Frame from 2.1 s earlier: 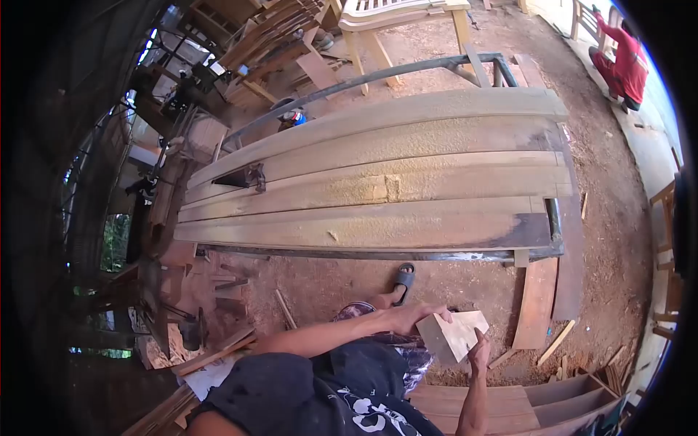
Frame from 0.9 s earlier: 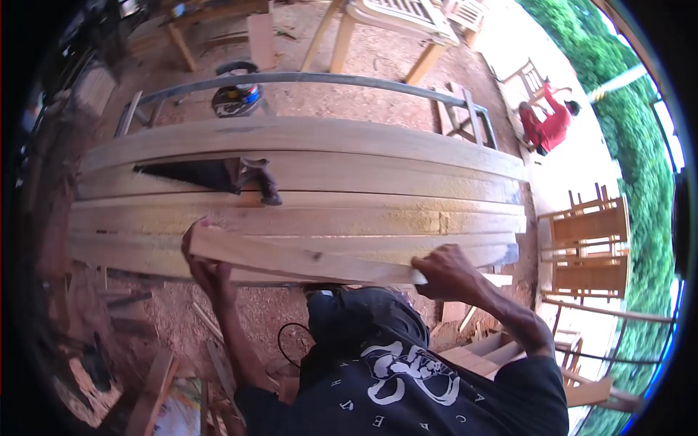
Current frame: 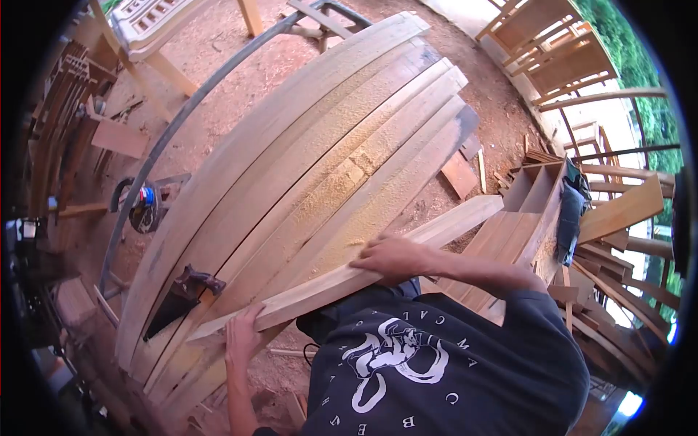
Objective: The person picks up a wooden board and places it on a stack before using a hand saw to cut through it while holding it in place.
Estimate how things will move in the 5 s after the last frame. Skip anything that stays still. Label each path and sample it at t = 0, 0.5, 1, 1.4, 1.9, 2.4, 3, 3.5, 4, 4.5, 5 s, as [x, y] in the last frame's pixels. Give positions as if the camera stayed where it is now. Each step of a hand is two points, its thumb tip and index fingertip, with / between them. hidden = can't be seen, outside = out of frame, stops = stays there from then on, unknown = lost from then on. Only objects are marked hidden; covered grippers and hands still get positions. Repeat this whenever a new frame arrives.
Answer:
long wooden board: [344, 280] [312, 271] [312, 246] [270, 293] [268, 293] [266, 298] [260, 312] [292, 264] [326, 242] [336, 223] [332, 225]
hand saw with wooden handle: [180, 299] [180, 299] [180, 299] [180, 299] [180, 299] [180, 299] [173, 305] [205, 257] [467, 299] [405, 265] [398, 268]
left hand: [256, 326]/[258, 307] [249, 338]/[244, 317] [242, 334]/[232, 320] [275, 306]/[258, 282] [259, 320]/[248, 304] [281, 295]/[265, 283] [275, 296]/[271, 292] [287, 299]/[271, 275] [366, 188]/[358, 182] [387, 151]/[382, 151] [392, 151]/[383, 146]
right hand: [379, 278]/[356, 266] [387, 213]/[380, 207] [342, 232]/[334, 218] [358, 215]/[337, 190] [364, 210]/[359, 192] [271, 261]/[265, 241] [195, 290]/[196, 277] [308, 341]/[309, 304] [432, 359]/[454, 342] [395, 331]/[417, 308] [386, 334]/[411, 312]

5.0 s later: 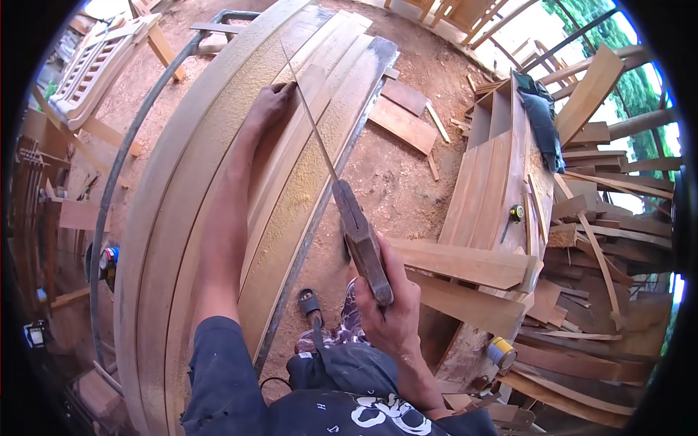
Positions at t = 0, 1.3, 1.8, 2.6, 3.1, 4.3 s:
long wooden board: [263, 187] [263, 194] [261, 193] [265, 189] [262, 195] [247, 205]
hand saw with wooden handle: [338, 185] [349, 196] [354, 209] [312, 129] [358, 230] [306, 117]
left hand: [296, 83]/[291, 89] [295, 83]/[291, 92] [296, 82]/[292, 90] [294, 85]/[291, 90] [292, 89]/[288, 99] [285, 155]/[276, 126]
right hand: [356, 282]/[379, 235] [374, 291]/[394, 244] [377, 308]/[397, 258] [329, 208]/[347, 170] [376, 322]/[397, 279] [326, 186]/[343, 149]

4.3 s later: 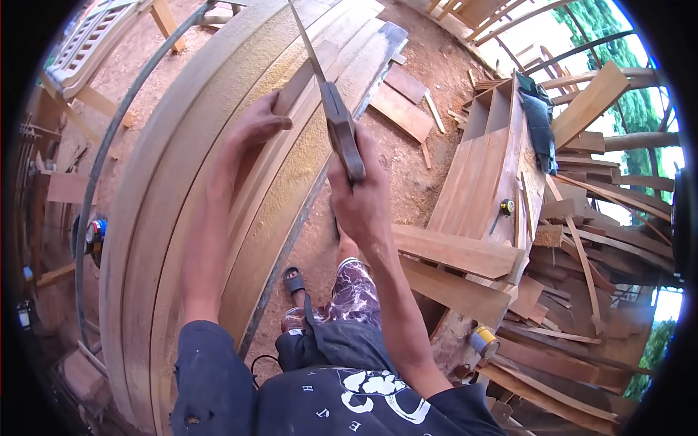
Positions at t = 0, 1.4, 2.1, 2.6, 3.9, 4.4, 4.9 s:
hand saw with wooden handle: [325, 87] [313, 60] [321, 72] [318, 70] [365, 237] [323, 65] [346, 118]
left hand: [293, 126]/[284, 97] [290, 122]/[286, 93] [291, 128]/[286, 96] [287, 122]/[279, 86] [290, 124]/[278, 88] [288, 121]/[285, 93] [273, 128]/[271, 97]
right hand: [340, 156]/[360, 121] [331, 126]/[346, 100] [333, 133]/[348, 102] [331, 134]/[348, 104] [385, 341]/[403, 306] [331, 126]/[347, 98] [349, 184]/[372, 148]

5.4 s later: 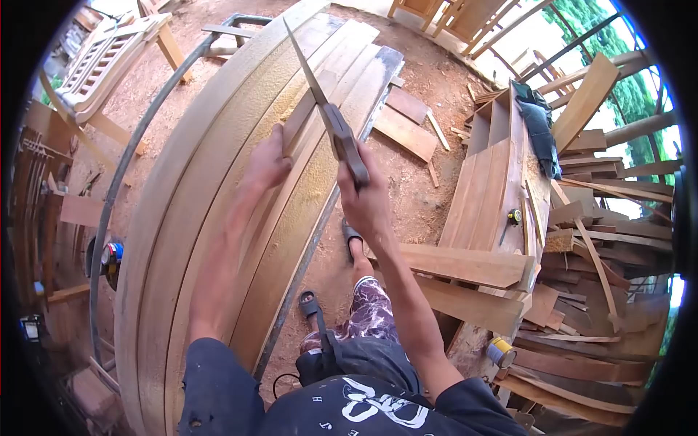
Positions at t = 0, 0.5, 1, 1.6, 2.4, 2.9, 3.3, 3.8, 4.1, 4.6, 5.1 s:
hand saw with wooden handle: [324, 106] [378, 257] [349, 174] [326, 120] [364, 222] [310, 81] [360, 219] [374, 245] [309, 79] [366, 227] [369, 228]
right hand: [344, 170]/[355, 142] [401, 353]/[419, 321] [367, 243]/[378, 210] [342, 180]/[354, 150] [382, 298]/[396, 264] [323, 132]/[333, 112] [379, 294]/[393, 263] [397, 336]/[413, 306] [325, 127]/[332, 111] [388, 309]/[401, 281] [391, 313]/[404, 284]

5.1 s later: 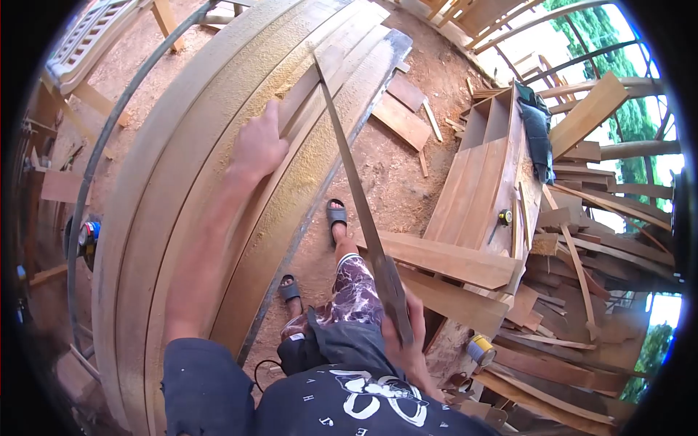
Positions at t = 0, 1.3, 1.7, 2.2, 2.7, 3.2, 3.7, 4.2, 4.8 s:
long wooden board: [251, 196] [245, 197] [252, 166] [247, 194] [251, 192] [250, 191] [254, 195] [240, 183] [245, 180]
hand saw with wooden handle: [368, 223] [322, 55] [346, 63] [376, 284] [358, 189] [315, 41] [331, 100] [342, 112] [328, 55]
right hand: [386, 316]/[402, 287] [330, 104]/[346, 87] [326, 123]/[355, 100] [377, 342]/[394, 305] [370, 274]/[389, 235] [327, 98]/[338, 81] [341, 176]/[358, 146] [342, 199]/[366, 159] [318, 117]/[339, 88]

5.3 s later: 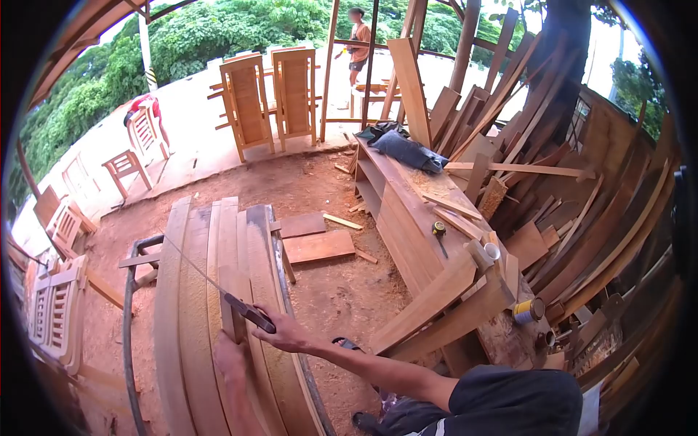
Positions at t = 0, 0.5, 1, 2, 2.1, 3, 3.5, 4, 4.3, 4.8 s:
long wooden board: [243, 387] [246, 384] [254, 390] [257, 386] [257, 387] [255, 382] [255, 384] stops
hand saw with wooden handle: [224, 292] [223, 293] [313, 351] [214, 290] [219, 294] [341, 363] [266, 324] [209, 289] [345, 362] [252, 317]
right hand: [253, 333]/[256, 306] [243, 322]/[246, 297] [367, 387]/[358, 363] [249, 315]/[241, 293] [252, 321]/[245, 298] [399, 399]/[387, 376] [308, 354]/[299, 331] [231, 307]/[229, 289] [402, 399]/[394, 375] [289, 345]/[282, 322]

